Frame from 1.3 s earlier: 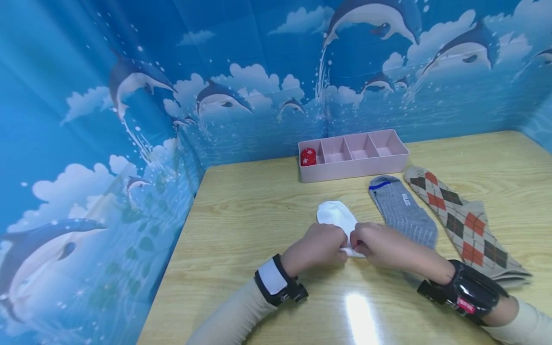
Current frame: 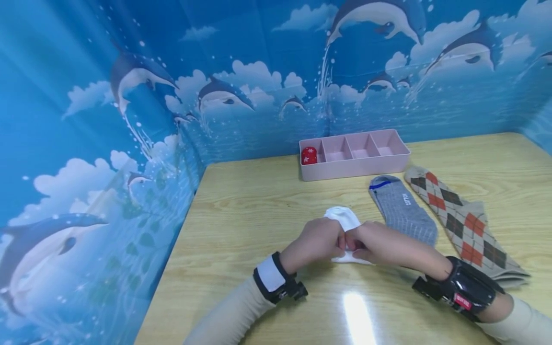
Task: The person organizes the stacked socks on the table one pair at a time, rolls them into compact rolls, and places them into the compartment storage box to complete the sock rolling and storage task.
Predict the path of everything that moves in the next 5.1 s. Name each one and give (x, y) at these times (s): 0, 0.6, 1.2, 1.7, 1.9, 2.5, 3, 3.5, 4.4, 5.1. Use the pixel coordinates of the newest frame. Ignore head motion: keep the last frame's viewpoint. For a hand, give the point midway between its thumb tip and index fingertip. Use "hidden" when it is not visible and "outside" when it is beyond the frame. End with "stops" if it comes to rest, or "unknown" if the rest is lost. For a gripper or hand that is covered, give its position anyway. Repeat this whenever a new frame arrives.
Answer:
white pair of socks: (347, 223) (344, 225) (347, 226) (346, 226) (345, 226) (345, 226) (346, 228) (347, 228) (347, 240) (345, 237)
right hand: (352, 255) (353, 259) (359, 259) (351, 253) (347, 251) (351, 248) (349, 254) (351, 250) (351, 243) (354, 247)

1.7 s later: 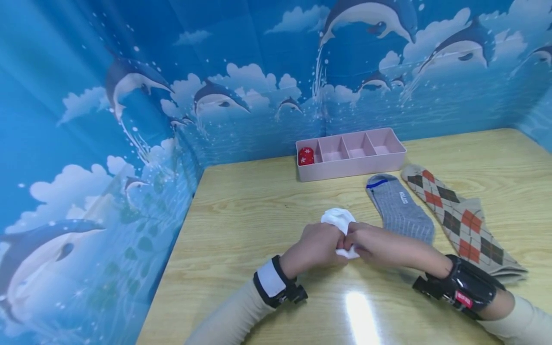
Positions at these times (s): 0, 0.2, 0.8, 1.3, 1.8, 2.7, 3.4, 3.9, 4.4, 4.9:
white pair of socks: (342, 225) (342, 225) (342, 225) (343, 228) (344, 228) (344, 239) stops
left hand: (338, 257) (339, 257) (337, 253) (342, 248) (343, 247) (341, 245) (338, 248) (336, 245) (338, 241) (335, 247)
right hand: (349, 252) (344, 251) (348, 247) (347, 254) (348, 250) (348, 243) (351, 246) (347, 240) stops

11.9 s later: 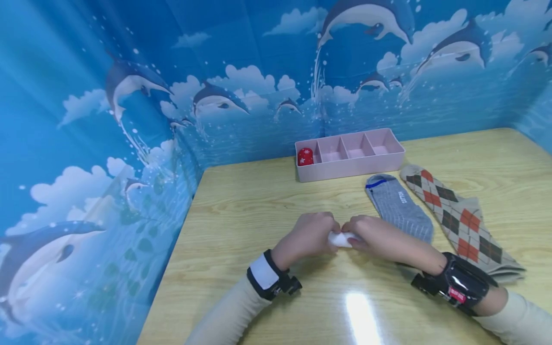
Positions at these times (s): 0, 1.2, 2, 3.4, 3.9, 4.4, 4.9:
white pair of socks: (342, 240) (343, 239) (344, 240) (346, 157) (329, 149) (324, 156) (323, 157)
left hand: (337, 243) (340, 240) (340, 245) (298, 161) stops
right hand: (344, 240) (343, 239) (346, 247) (351, 165) (334, 150) (326, 155) (325, 161)

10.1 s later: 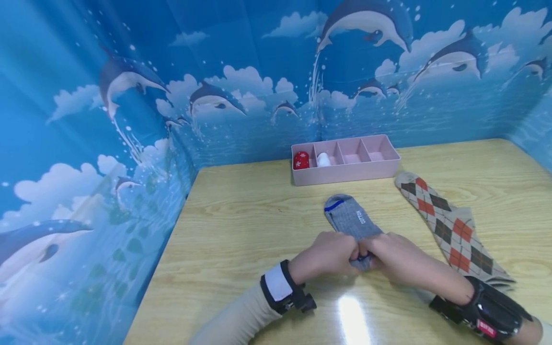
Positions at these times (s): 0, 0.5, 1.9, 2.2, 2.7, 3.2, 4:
left hand: (350, 267) (347, 263) (348, 261) (352, 256) (346, 260) (348, 254) (352, 252)
right hand: (365, 262) (361, 259) (365, 262) (363, 262) (360, 255) stops

